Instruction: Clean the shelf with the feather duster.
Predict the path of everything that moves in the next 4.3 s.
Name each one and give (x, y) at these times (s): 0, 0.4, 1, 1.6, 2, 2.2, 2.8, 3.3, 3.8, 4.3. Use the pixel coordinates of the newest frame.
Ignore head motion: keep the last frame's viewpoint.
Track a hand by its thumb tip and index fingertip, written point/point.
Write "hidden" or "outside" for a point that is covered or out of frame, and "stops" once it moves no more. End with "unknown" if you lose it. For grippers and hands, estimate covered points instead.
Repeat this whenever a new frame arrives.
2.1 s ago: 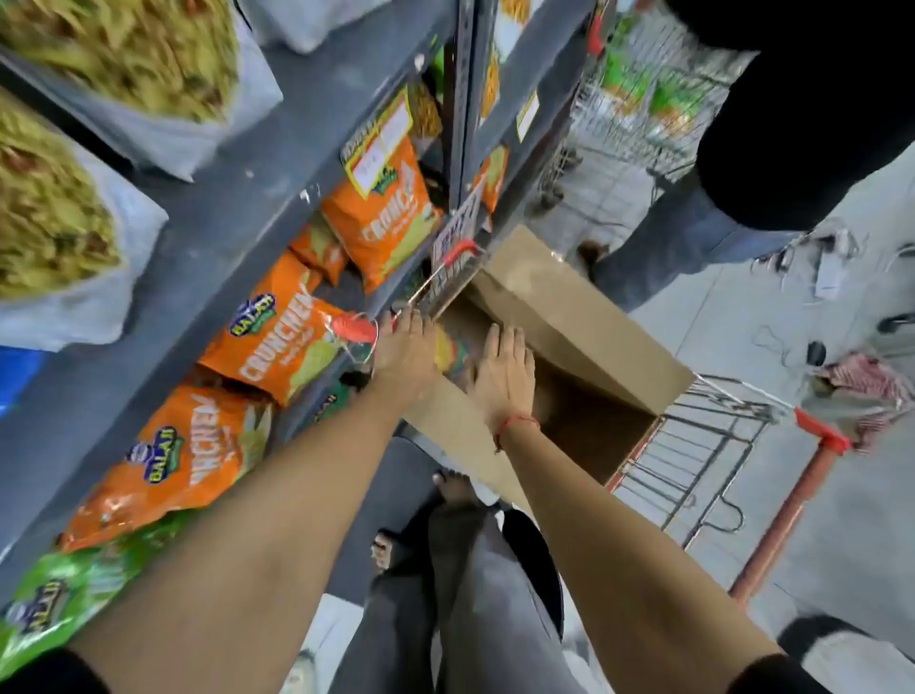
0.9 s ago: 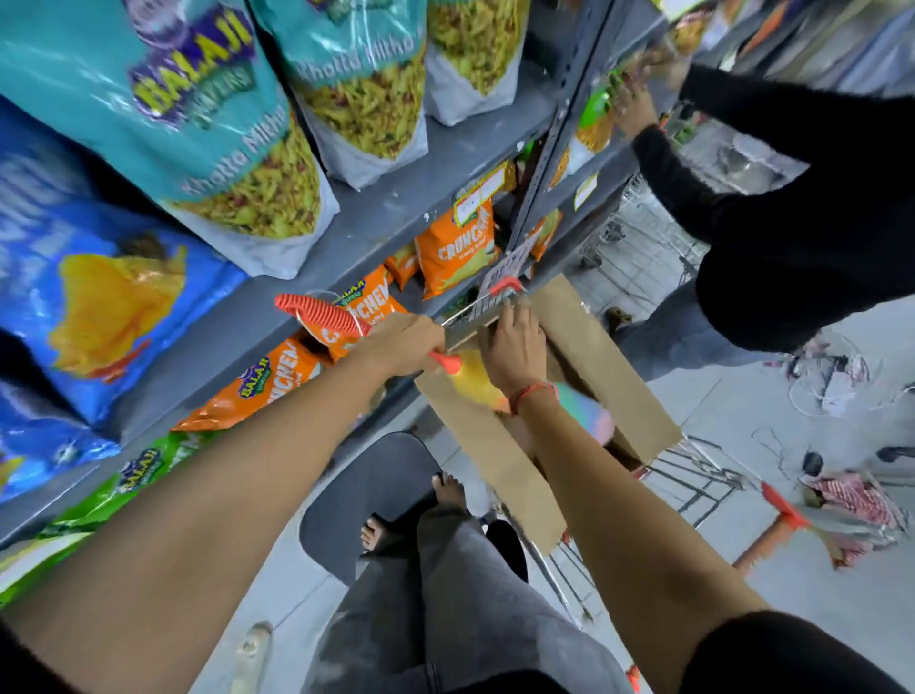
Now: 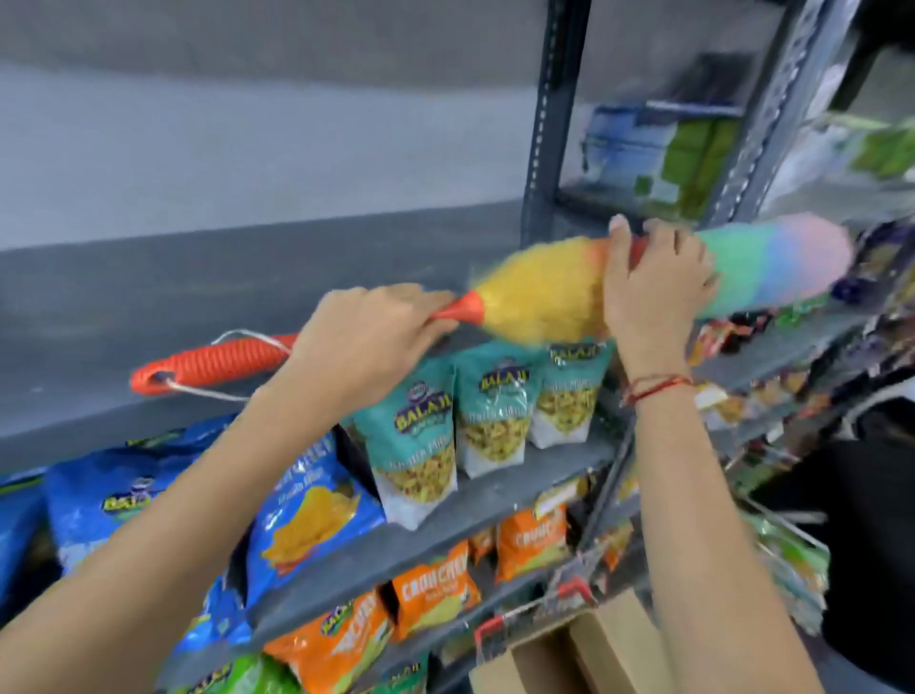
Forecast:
rainbow feather duster with red handle: (536, 295) (428, 277) (481, 258) (432, 237) (414, 259) (366, 268) (404, 288) (277, 297) (361, 310) outside
left hand: (472, 320)/(468, 296) (367, 298)/(375, 292) (430, 272)/(415, 278) (379, 259)/(369, 255) (360, 278)/(351, 276) (316, 289)/(295, 288) (346, 315)/(324, 317) (223, 324)/(187, 355) (300, 333)/(272, 341) outside
right hand: (624, 222)/(654, 227) (539, 209)/(553, 229) (552, 232)/(558, 255) (503, 272)/(499, 289) (510, 271)/(500, 285) (511, 271)/(503, 288) (515, 270)/(505, 290) (518, 267)/(505, 292) (472, 272)/(466, 308) (307, 322)/(309, 333)

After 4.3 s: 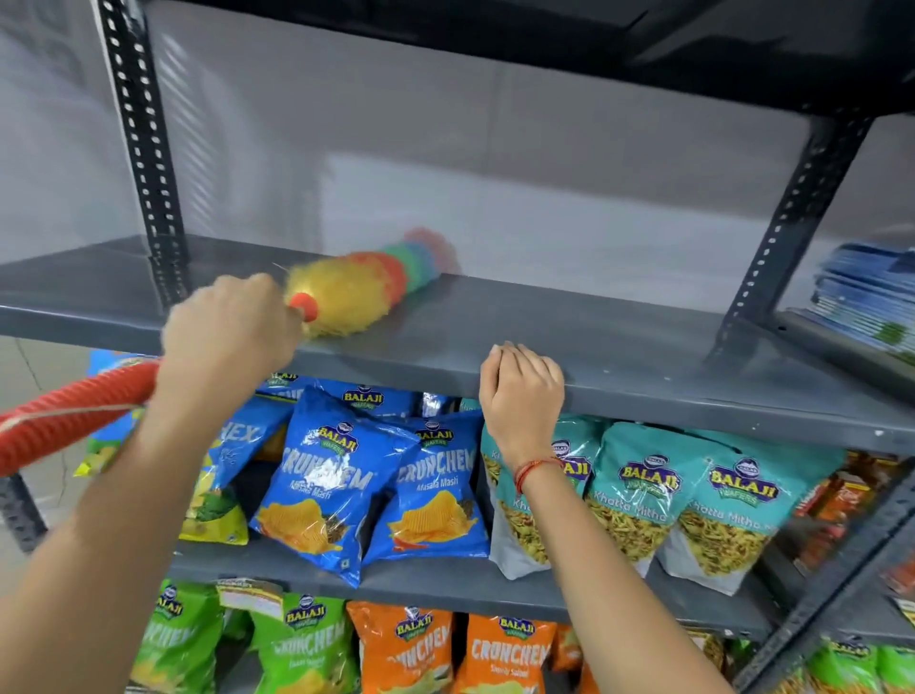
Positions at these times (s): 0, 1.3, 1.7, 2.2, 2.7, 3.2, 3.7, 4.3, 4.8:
rainbow feather duster with red handle: (337, 295) (242, 336) (1, 316) (20, 289) outside outside (21, 298) (63, 301) (267, 326)
left hand: (296, 299)/(257, 304) (156, 365)/(140, 401) outside outside outside outside outside outside (237, 331)/(218, 361)
right hand: (502, 350)/(498, 361) (318, 304)/(325, 320) (247, 274)/(261, 300) (161, 323)/(208, 341) (157, 322)/(210, 337) (160, 321)/(210, 336) (160, 333)/(210, 349) (162, 306)/(205, 327) (303, 264)/(319, 292)

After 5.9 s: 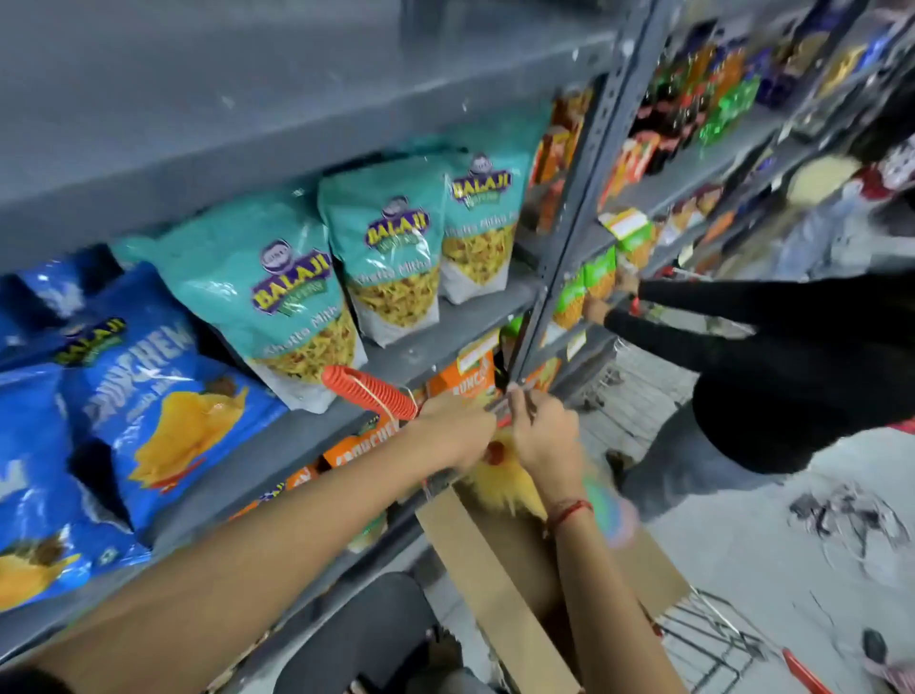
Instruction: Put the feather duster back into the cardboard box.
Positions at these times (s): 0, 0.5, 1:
rainbow feather duster with red handle: (505, 479) (462, 479) (462, 474)
left hand: (471, 441)/(465, 434) (438, 476)/(441, 474) (417, 475)/(424, 470)
right hand: (515, 383)/(517, 413) (484, 503)/(494, 505) (475, 507)/(481, 505)

